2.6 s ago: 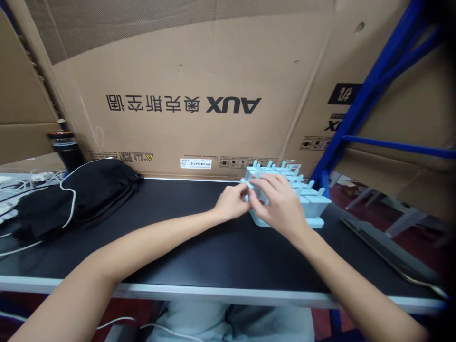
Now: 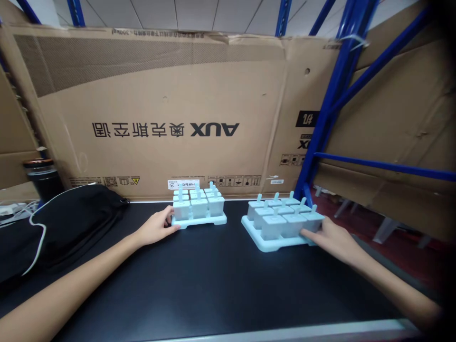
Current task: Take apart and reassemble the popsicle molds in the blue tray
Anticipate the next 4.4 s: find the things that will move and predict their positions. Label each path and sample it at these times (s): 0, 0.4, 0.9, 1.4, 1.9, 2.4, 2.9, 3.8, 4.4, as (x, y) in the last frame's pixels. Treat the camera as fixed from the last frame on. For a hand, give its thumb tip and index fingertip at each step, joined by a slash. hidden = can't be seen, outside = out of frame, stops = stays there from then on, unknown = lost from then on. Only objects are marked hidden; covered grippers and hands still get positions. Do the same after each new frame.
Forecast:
light blue popsicle mold tray: (199, 215) (222, 210) (252, 196) (246, 196) stops
translucent popsicle mold cup: (311, 227) (311, 227) (311, 227) (308, 226) (313, 203) (240, 185) (216, 195) (211, 199) (205, 209)
light blue popsicle stick lid: (312, 215) (312, 215) (312, 215) (309, 214) (321, 191) (229, 179) (209, 195) (204, 204) (194, 204)
left hand: (179, 226)/(178, 215) (202, 222)/(199, 209) (240, 224)/(241, 215) (248, 225)/(246, 213) (245, 222)/(244, 212) (207, 205)/(204, 196) (201, 211)/(201, 209) (199, 210)/(203, 208) (196, 204)/(195, 205)
right hand: (300, 227)/(313, 228) (301, 236)/(318, 242) (296, 231)/(312, 239) (296, 229)/(311, 236) (298, 206)/(315, 212) (237, 183)/(238, 179) (215, 201)/(213, 190) (215, 203)/(208, 198) (210, 211)/(200, 207)

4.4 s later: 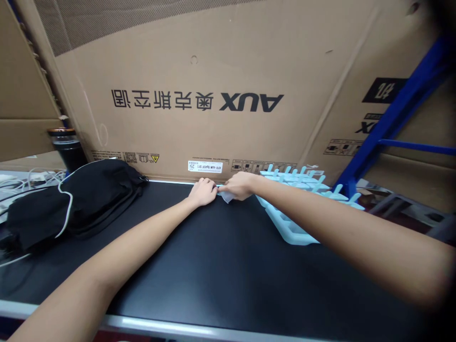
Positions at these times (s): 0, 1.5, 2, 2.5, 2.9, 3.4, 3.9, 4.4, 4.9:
translucent popsicle mold cup: (228, 195) (237, 188) stops
translucent popsicle mold cup: (334, 227) (334, 227) (334, 227) (338, 224) (400, 200) (244, 169) (226, 175) (226, 200) (225, 202)
light blue popsicle stick lid: (341, 215) (341, 215) (341, 215) (346, 213) (440, 181) (234, 165) (219, 174) (218, 202) (215, 203)
left hand: (218, 188)/(216, 190) (215, 189)/(211, 189) (210, 191)/(211, 191) (210, 191)/(209, 190) (212, 193)/(210, 189) (209, 192)/(208, 187) (205, 189)/(203, 182) (202, 188)/(205, 186) (201, 191)/(204, 187)

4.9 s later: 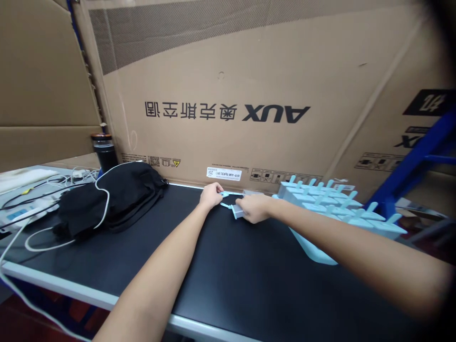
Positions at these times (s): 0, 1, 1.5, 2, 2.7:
translucent popsicle mold cup: (244, 210) (239, 183) (241, 184) (247, 186) (255, 199)
light blue popsicle stick lid: (233, 210) (231, 183) (235, 187) (238, 199) (236, 201)
left hand: (219, 197)/(222, 193) (221, 196)/(219, 187) (220, 192)/(223, 189) (233, 196)/(233, 193) (237, 202)/(230, 203)
right hand: (244, 215)/(243, 211) (239, 195)/(241, 190) (233, 190)/(241, 186) (245, 195)/(247, 191) (268, 210)/(253, 195)

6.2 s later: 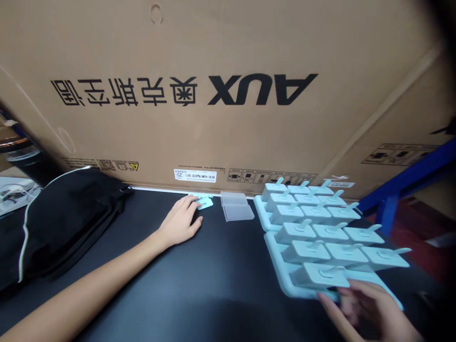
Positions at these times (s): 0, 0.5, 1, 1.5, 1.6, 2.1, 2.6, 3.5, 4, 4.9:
light blue popsicle stick lid: (204, 203) (204, 208) (204, 211) (202, 210) (202, 210) (202, 210) (203, 219) (200, 214) stops
translucent popsicle mold cup: (310, 278) (307, 274) (337, 307) (216, 189) (216, 189) (208, 189) (234, 208) (239, 229) stops
light blue popsicle stick lid: (327, 275) (319, 270) (385, 324) (206, 189) (206, 190) (199, 198) (203, 208) (200, 202) stops
translucent popsicle mold cup: (374, 263) (374, 263) (374, 263) (374, 263) (374, 263) (374, 263) (374, 263) (374, 263) (374, 263) (364, 267)
light blue popsicle stick lid: (386, 256) (386, 256) (386, 256) (386, 256) (386, 256) (386, 256) (386, 256) (386, 256) (386, 256) (376, 256)
left hand: (200, 217)/(202, 208) (199, 217)/(200, 217) (200, 217)/(202, 212) (196, 217)/(199, 212) (196, 216)/(199, 211) (197, 212)/(194, 206) (206, 228)/(211, 214) (203, 219)/(202, 206) (203, 223)/(195, 213) (203, 221)/(203, 208)

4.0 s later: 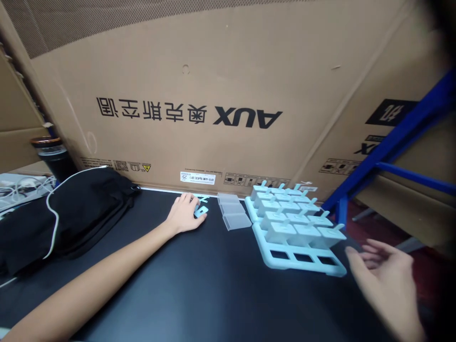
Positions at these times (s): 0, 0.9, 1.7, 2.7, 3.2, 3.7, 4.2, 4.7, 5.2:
translucent popsicle mold cup: (325, 241) (323, 243) (360, 249) (214, 190) (230, 189) (227, 196) stops
light blue popsicle stick lid: (332, 232) (328, 232) (383, 241) (207, 193) (212, 206) (212, 207) (207, 208) (204, 206) (211, 202)
left hand: (206, 215)/(199, 208) (206, 214)/(205, 205) (206, 214)/(203, 209) (206, 212)/(207, 208) (200, 204)/(200, 205) (208, 219)/(213, 210) (205, 216)/(203, 213) (200, 207)/(197, 208) (201, 207)/(200, 204)

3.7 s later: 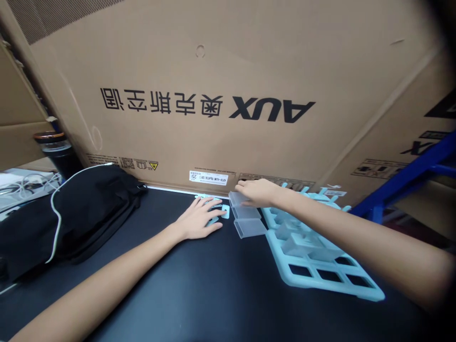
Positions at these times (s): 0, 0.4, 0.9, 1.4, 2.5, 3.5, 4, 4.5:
light blue popsicle stick lid: (224, 211) (218, 212) (215, 209) (223, 205) (223, 205) hidden hidden hidden
translucent popsicle mold cup: (325, 253) (325, 253) (325, 253) (325, 250) (341, 249) (223, 190) (235, 191) (243, 201)
light blue popsicle stick lid: (335, 242) (335, 242) (335, 242) (334, 241) (365, 242) (213, 193) (213, 204) (220, 203)
left hand: (220, 224)/(225, 214) (216, 220)/(213, 217) (210, 210)/(208, 211) (211, 210)/(210, 206) (220, 223)/(222, 210) (197, 218)/(198, 209) (201, 223)/(206, 205) (216, 220)/(224, 208)
right hand: (243, 204)/(239, 192) (244, 201)/(242, 192) (354, 229)/(363, 227) (329, 243)/(344, 231) (331, 244)/(367, 239) (210, 197)/(218, 188) (230, 204)/(228, 189) (246, 213)/(243, 202)

